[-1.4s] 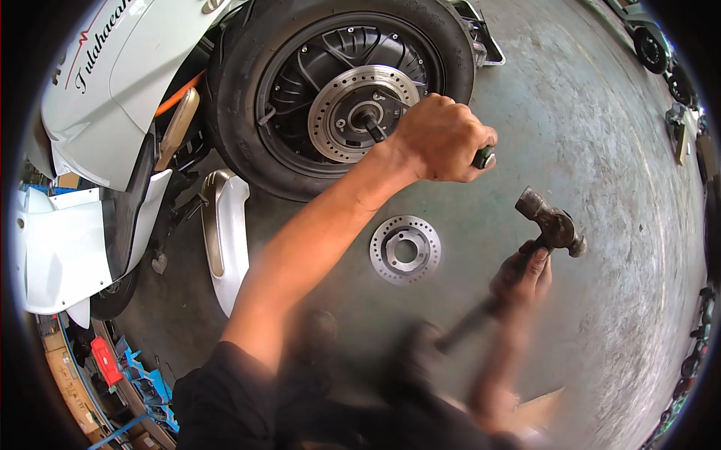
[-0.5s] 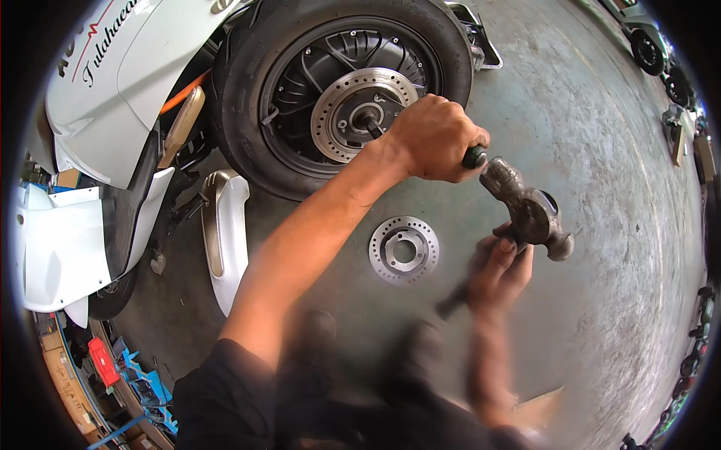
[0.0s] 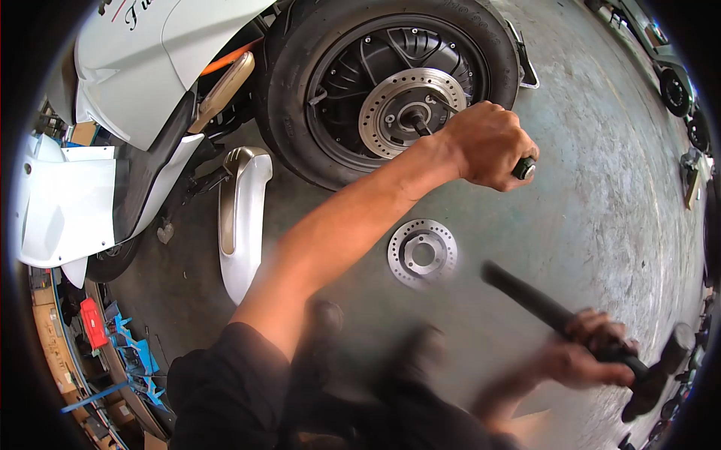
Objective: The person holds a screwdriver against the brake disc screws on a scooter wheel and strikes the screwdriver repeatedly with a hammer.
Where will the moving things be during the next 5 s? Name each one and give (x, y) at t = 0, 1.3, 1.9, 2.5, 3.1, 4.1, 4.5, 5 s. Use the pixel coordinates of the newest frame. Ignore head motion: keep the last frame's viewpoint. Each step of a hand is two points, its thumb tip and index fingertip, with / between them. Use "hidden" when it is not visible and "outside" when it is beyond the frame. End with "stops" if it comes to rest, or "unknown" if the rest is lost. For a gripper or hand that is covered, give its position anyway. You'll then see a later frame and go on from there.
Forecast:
green-handled screwdriver: (523, 169) (523, 172) (520, 172) (536, 206) (522, 172) (525, 167) (529, 166) (531, 187)
ball-peen hammer: (586, 334) (519, 277) (565, 260) (492, 289) (515, 292) (558, 237) (592, 312) (494, 307)
left hand: (518, 168)/(513, 163) (521, 170)/(517, 162) (516, 172)/(511, 166) (532, 197)/(527, 192) (521, 170)/(517, 163) (525, 166)/(516, 158) (524, 166)/(520, 156) (529, 188)/(523, 181)
right hand: (623, 351)/(607, 314) (511, 274)/(507, 282) (569, 265)/(556, 256) (489, 288)/(492, 295) (507, 293)/(504, 301) (553, 231)/(544, 235) (633, 345)/(623, 311) (487, 307)/(487, 320)

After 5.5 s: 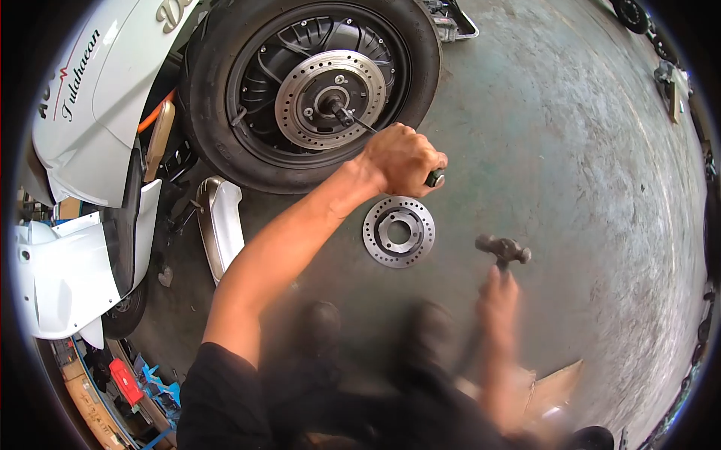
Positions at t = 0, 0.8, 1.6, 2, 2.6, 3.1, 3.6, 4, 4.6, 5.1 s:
green-handled screwdriver: (435, 178) (428, 185) (433, 180) (438, 159) (440, 175) (434, 182) (433, 183) (434, 180) (435, 173) (435, 180)
ball-peen hammer: (501, 265) (481, 276) (455, 273) (457, 275) (456, 272) (450, 266) (448, 263) (449, 261) (447, 255) (449, 251)
left hand: (431, 169)/(424, 169) (419, 188)/(418, 178) (428, 190)/(421, 171) (444, 164)/(436, 151) (431, 179)/(429, 165) (423, 183)/(418, 173) (422, 185)/(414, 175) (423, 186)/(415, 172) (430, 183)/(427, 167) (426, 179)/(423, 170)
right hand: (494, 264)/(493, 277) (492, 268)/(472, 270) (452, 269)/(438, 279) (453, 272)/(440, 280) (452, 269)/(439, 277) (447, 261)/(433, 270) (446, 259)/(433, 267) (446, 257)/(434, 265) (445, 250)/(432, 262) (451, 248)/(434, 253)

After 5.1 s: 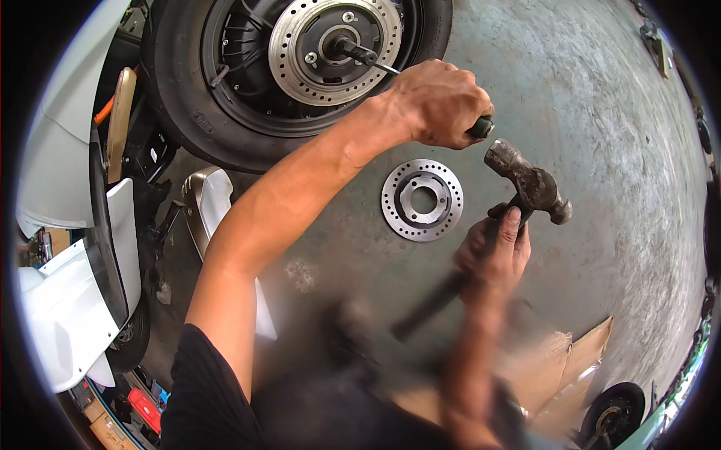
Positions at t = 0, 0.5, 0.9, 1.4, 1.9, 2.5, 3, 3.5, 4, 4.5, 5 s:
ball-peen hammer: (514, 209) (539, 219) (503, 220) (477, 246) (473, 238) (470, 237) (466, 239) (470, 238) (483, 230) (507, 201) (543, 276)
right hand: (519, 204)/(493, 214) (555, 220)/(527, 215) (515, 221)/(498, 229) (468, 239)/(460, 257) (466, 231)/(459, 251) (462, 229)/(453, 247) (456, 233)/(449, 250) (462, 231)/(453, 250) (478, 220)/(466, 241) (525, 188)/(494, 194) (626, 308)/(603, 284)

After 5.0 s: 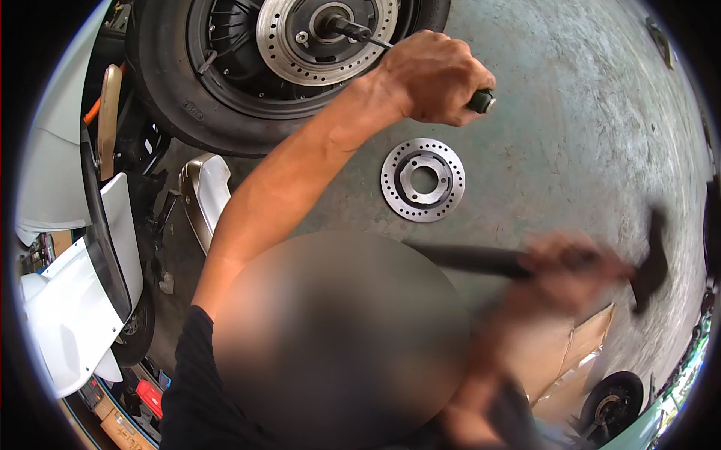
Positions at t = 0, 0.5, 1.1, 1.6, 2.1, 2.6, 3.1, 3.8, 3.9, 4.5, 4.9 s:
green-handled screwdriver: (480, 101) (482, 139) (479, 102) (479, 106) (483, 100) (481, 101) (475, 138) (477, 101) (479, 101) (482, 90) (485, 91)
ball-peen hammer: (546, 263) (463, 241) (465, 239) (464, 237) (517, 210) (577, 304) (487, 231) (467, 236) (469, 236) (510, 193) (587, 266)
left hand: (467, 106)/(459, 95) (472, 134)/(470, 123) (474, 106)/(468, 91) (473, 105)/(467, 91) (476, 99)/(472, 86) (477, 101)/(468, 88) (463, 133)/(461, 123) (473, 100)/(467, 90) (474, 101)/(467, 89) (478, 92)/(474, 80) (481, 92)/(473, 81)
right hand: (630, 303)/(608, 276) (456, 236)/(453, 258) (457, 234)/(452, 255) (456, 232)/(450, 253) (545, 197)/(499, 190) (653, 324)/(645, 282) (487, 228)/(471, 243) (469, 233)/(454, 254) (470, 232)/(455, 254) (542, 178)/(498, 185) (631, 267)/(597, 232)

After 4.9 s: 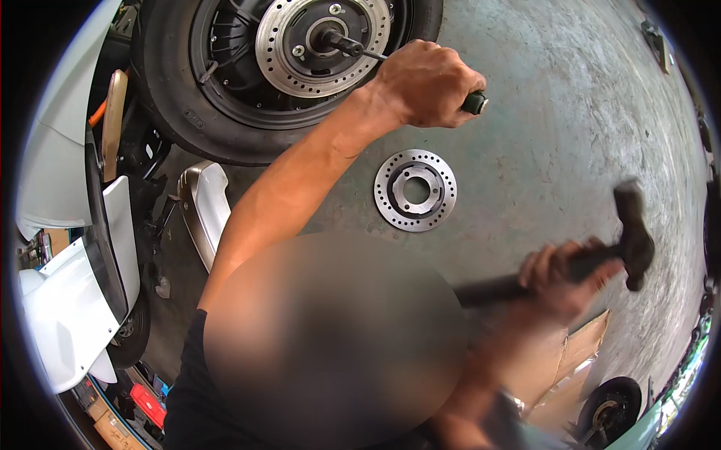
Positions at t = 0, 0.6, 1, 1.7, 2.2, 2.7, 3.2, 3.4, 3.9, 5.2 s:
green-handled screwdriver: (473, 102) (477, 117) (475, 105) (474, 105) (475, 105) (474, 106) (468, 110) (468, 111) (461, 123) (466, 114)
ball-peen hammer: (575, 270) (460, 234) (460, 234) (457, 233) (455, 233) (477, 222) (512, 181) (576, 275) (506, 218) (481, 235)
left hand: (469, 103)/(461, 92) (472, 115)/(465, 103) (471, 106)/(463, 94) (465, 107)/(463, 94) (469, 106)/(462, 92) (469, 108)/(461, 93) (459, 109)/(457, 97) (464, 110)/(455, 98) (462, 120)/(450, 112) (462, 113)/(453, 101)
right hand: (619, 268)/(584, 236) (455, 230)/(450, 250) (453, 230)/(445, 252) unknown

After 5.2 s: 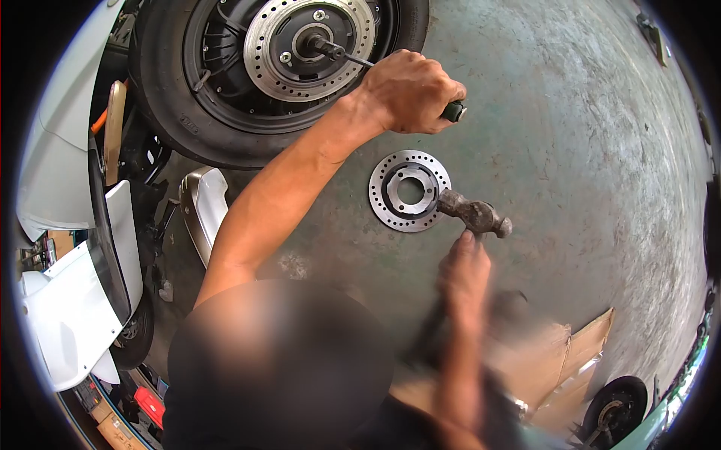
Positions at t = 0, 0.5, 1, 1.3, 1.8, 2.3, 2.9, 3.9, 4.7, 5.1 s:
green-handled screwdriver: (452, 111) (453, 109) (457, 111) (456, 106) (459, 103) (460, 102) (458, 178) (267, 186) (350, 127) (382, 113)
ball-peen hammer: (472, 233) (467, 236) (469, 234) (467, 234) (490, 210) (567, 272) (523, 206) (504, 178) (421, 71) (421, 71)
left hand: (448, 110)/(438, 99) (449, 110)/(437, 97) (448, 108)/(440, 98) (449, 106)/(440, 95) (454, 102)/(442, 91) (450, 102)/(443, 92) (447, 181)/(445, 169) (306, 291)/(297, 290) (382, 168)/(355, 154) (383, 152)/(375, 135)
right hand: (467, 227)/(458, 254) (462, 231)/(453, 256) (462, 229)/(453, 254) (462, 229)/(452, 254) (490, 201)/(469, 226) (637, 262)/(596, 234) (514, 210)/(527, 229) (505, 199)/(521, 193) (308, 57)/(297, 63) (346, 27)/(312, 45)

